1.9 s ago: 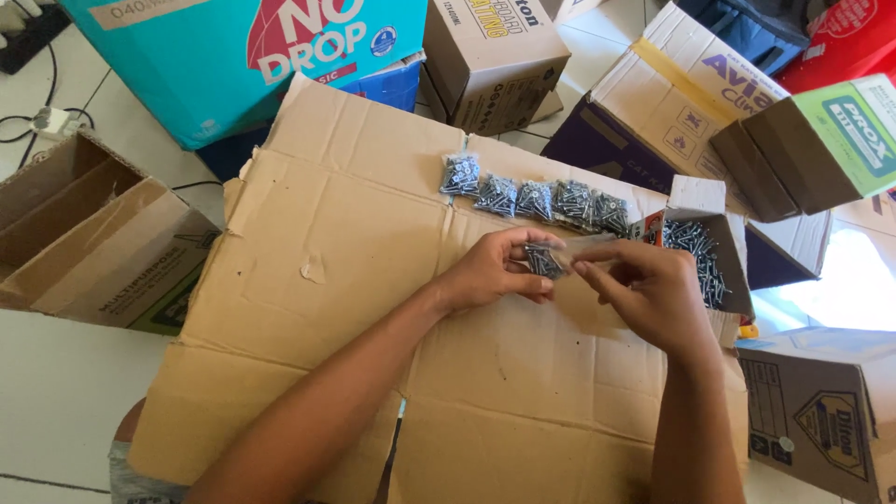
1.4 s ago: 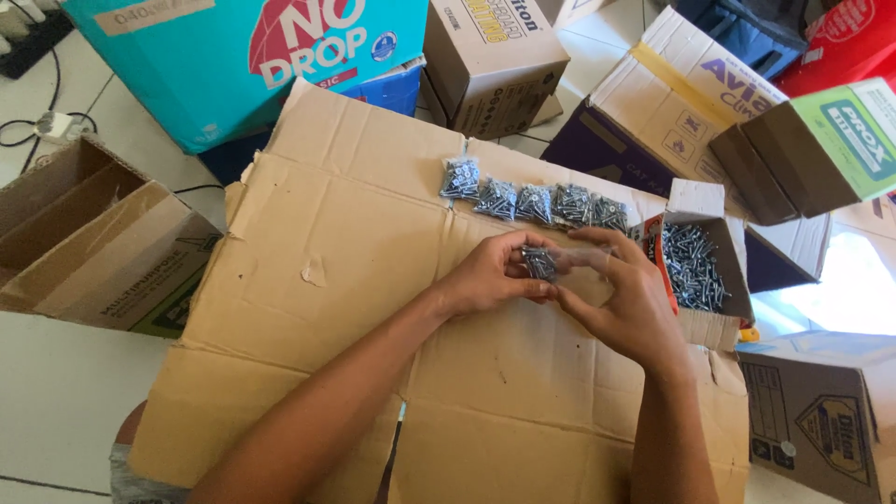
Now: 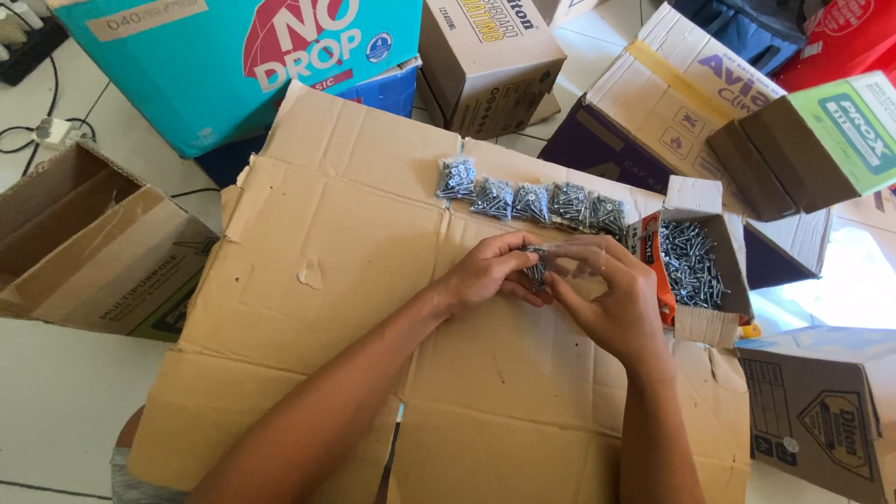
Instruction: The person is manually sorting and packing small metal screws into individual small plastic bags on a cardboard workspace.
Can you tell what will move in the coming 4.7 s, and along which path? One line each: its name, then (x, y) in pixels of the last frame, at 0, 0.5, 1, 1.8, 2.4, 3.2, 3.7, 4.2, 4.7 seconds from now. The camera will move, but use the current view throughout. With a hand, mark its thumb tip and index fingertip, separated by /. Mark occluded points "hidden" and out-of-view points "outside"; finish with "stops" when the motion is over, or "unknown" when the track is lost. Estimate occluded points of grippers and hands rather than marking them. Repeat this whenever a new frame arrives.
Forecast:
left hand: (536, 257)/(555, 253) (533, 275)/(553, 241) (536, 278)/(554, 240) (543, 277)/(554, 235) (542, 280)/(553, 237) (542, 277)/(543, 239) (543, 280)/(548, 238) (543, 283)/(551, 241) (550, 286)/(556, 254)
right hand: (542, 271)/(549, 250) (538, 278)/(544, 257) (542, 270)/(548, 253) (540, 268)/(554, 261) (568, 259)/(574, 271) (675, 271)/(670, 253) (689, 242)/(689, 247) (656, 254)/(657, 250) (594, 292)/(584, 283)

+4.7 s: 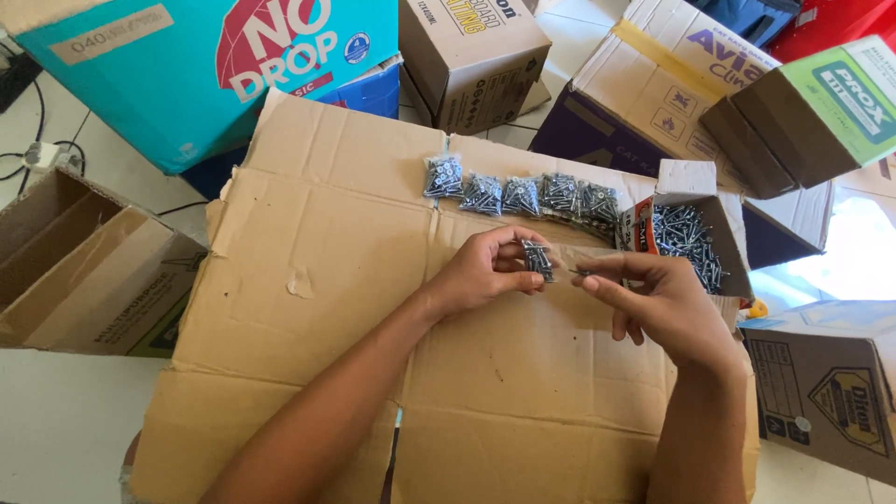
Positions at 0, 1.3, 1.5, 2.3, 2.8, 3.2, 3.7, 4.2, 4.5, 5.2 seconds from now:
small clear plastic bag of screws: (547, 260) (534, 259) (535, 260) (527, 260) (529, 262) (532, 259) (529, 262) (524, 264) (527, 264) (536, 264)
left hand: (541, 281)/(546, 247) (540, 277)/(553, 236) (542, 281)/(552, 235) (542, 279)/(550, 236) (544, 288)/(546, 236) (545, 279)/(546, 244) (549, 281)/(557, 237) (543, 284)/(556, 243) (547, 285)/(555, 243) (531, 251)/(545, 247)
right hand: (585, 284)/(575, 276) (542, 255)/(546, 243) (550, 253)/(553, 243) (540, 249)/(547, 245) (536, 250)/(546, 245) (539, 246)/(556, 249) (538, 252)/(553, 247) (525, 267)/(541, 253) (530, 259)/(543, 257) (559, 247)/(562, 255)

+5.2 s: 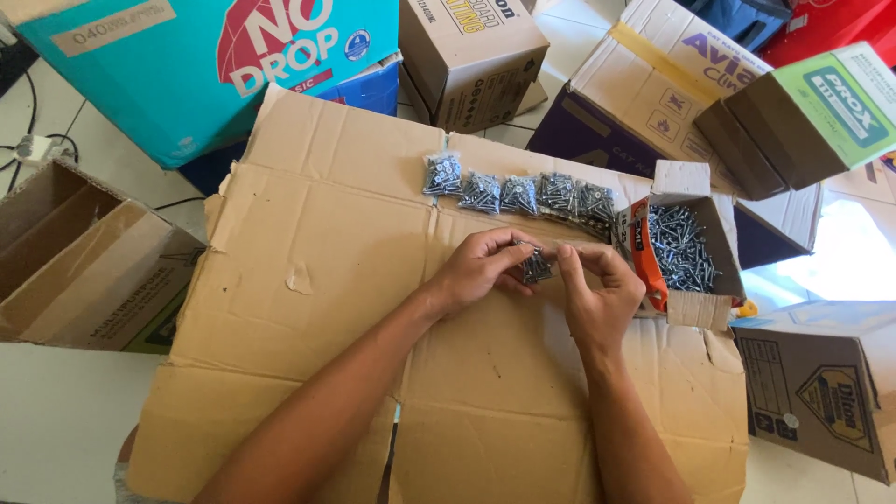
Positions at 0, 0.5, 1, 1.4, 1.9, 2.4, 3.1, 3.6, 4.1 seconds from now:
small clear plastic bag of screws: (535, 262) (539, 252) (518, 222) (514, 220) (503, 207) (499, 204) (505, 207) (506, 208) (502, 214)
left hand: (530, 249)/(544, 245) (538, 267)/(545, 238) (516, 252)/(519, 208) (517, 256)/(515, 206) (509, 239)/(503, 192) (499, 235)/(494, 181) (498, 228)/(502, 186) (500, 232)/(503, 187) (502, 234)/(507, 192)
right hand: (558, 245)/(561, 253) (576, 244)/(579, 247) (656, 261)/(673, 239) (655, 251)/(661, 257) (667, 211)/(669, 197) (556, 174)/(562, 166) (561, 197)/(557, 184) (564, 205)/(561, 197) (523, 231)/(508, 201)

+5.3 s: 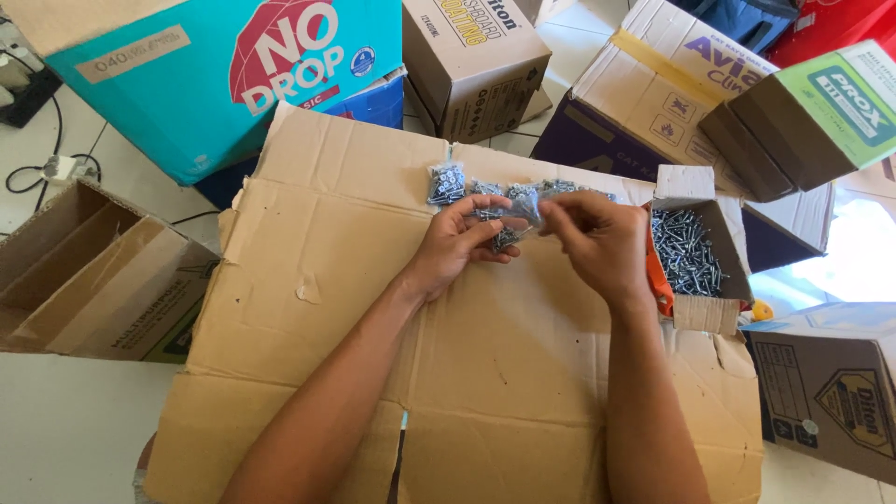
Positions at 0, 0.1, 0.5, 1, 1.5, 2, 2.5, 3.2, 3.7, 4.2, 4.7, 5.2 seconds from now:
small clear plastic bag of screws: (507, 224) (505, 228) (493, 206) (492, 210) (496, 212) (501, 217) (512, 225) (507, 214) (513, 228) (509, 237) stops
left hand: (498, 224)/(508, 202) (497, 223)/(506, 199) (496, 226)/(492, 190) (485, 232)/(490, 192) (485, 235)/(491, 194) (490, 245)/(498, 198) (496, 248)/(508, 203) (507, 239)/(503, 196) (506, 252)/(516, 209) (498, 243)/(518, 210) stops
right hand: (541, 205)/(541, 203) (569, 192)/(573, 188) (655, 236)/(668, 223) (659, 237)/(656, 238) (683, 227)/(680, 233) (618, 211)/(636, 210) (565, 223)/(579, 216) (577, 204)/(586, 200) (553, 224)/(560, 210) (541, 243)/(524, 229) (536, 247)/(525, 233) (524, 239)/(519, 227)

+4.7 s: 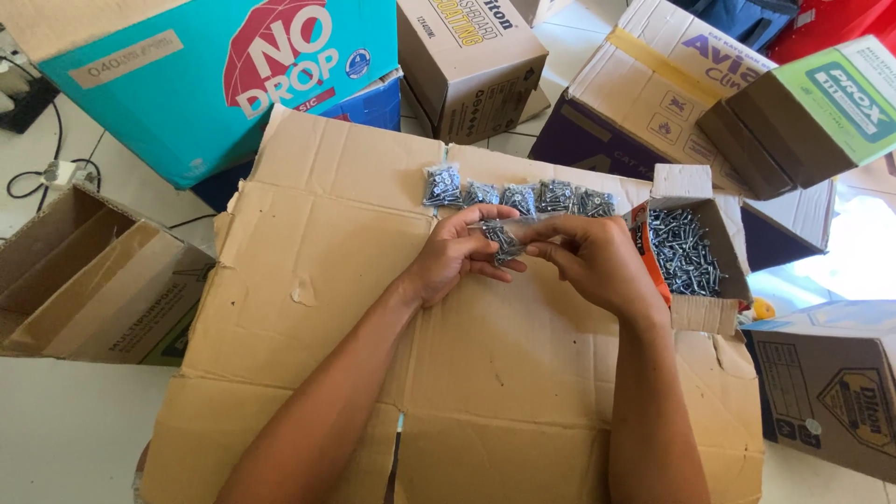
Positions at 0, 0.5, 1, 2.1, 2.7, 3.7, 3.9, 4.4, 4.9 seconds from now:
small clear plastic bag of screws: (504, 239) (500, 236) (499, 235) (496, 228) (509, 230) (472, 192) (474, 195) (501, 219) (519, 241)
left hand: (494, 246)/(515, 213) (495, 245)/(514, 209) (497, 244)/(509, 205) (490, 240)/(502, 203) (501, 246)/(508, 202) (460, 205)/(463, 172) (465, 214)/(467, 175) (490, 238)/(497, 197) (500, 254)/(515, 218)
right hand: (531, 247)/(519, 233) (518, 238)/(513, 227) (520, 245)/(508, 230) (521, 220)/(518, 227) (540, 206)/(530, 205) (657, 225)/(655, 221) (656, 227)/(650, 221) (681, 189)/(688, 177) (567, 235)/(568, 217)

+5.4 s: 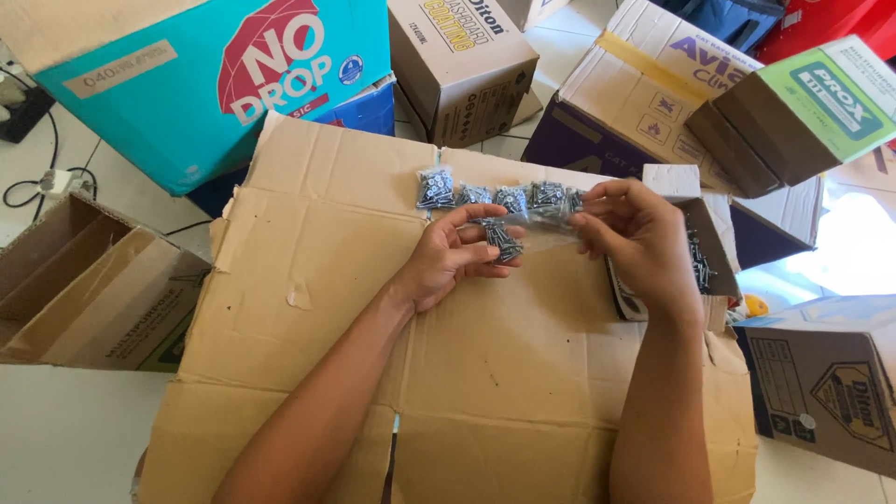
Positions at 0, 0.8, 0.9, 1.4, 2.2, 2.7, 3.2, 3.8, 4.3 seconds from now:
small clear plastic bag of screws: (511, 235) (507, 240) (507, 241) (504, 238) (501, 236) (472, 202) (477, 206) (497, 225) (501, 226)
left hand: (496, 253)/(503, 212) (498, 256)/(504, 215) (500, 257)/(506, 217) (496, 255)/(504, 213) (494, 259)/(509, 212) (464, 221)/(465, 181) (468, 227)/(471, 187) (483, 246)/(492, 204) (486, 249)/(495, 205)
right hand: (576, 222)/(583, 199) (578, 243)/(545, 231) (573, 234)/(526, 226) (541, 240)/(523, 230) (522, 234)/(511, 229) (646, 222)/(654, 216) (651, 224)/(646, 226) (648, 226)/(652, 227) (645, 198)/(651, 203)

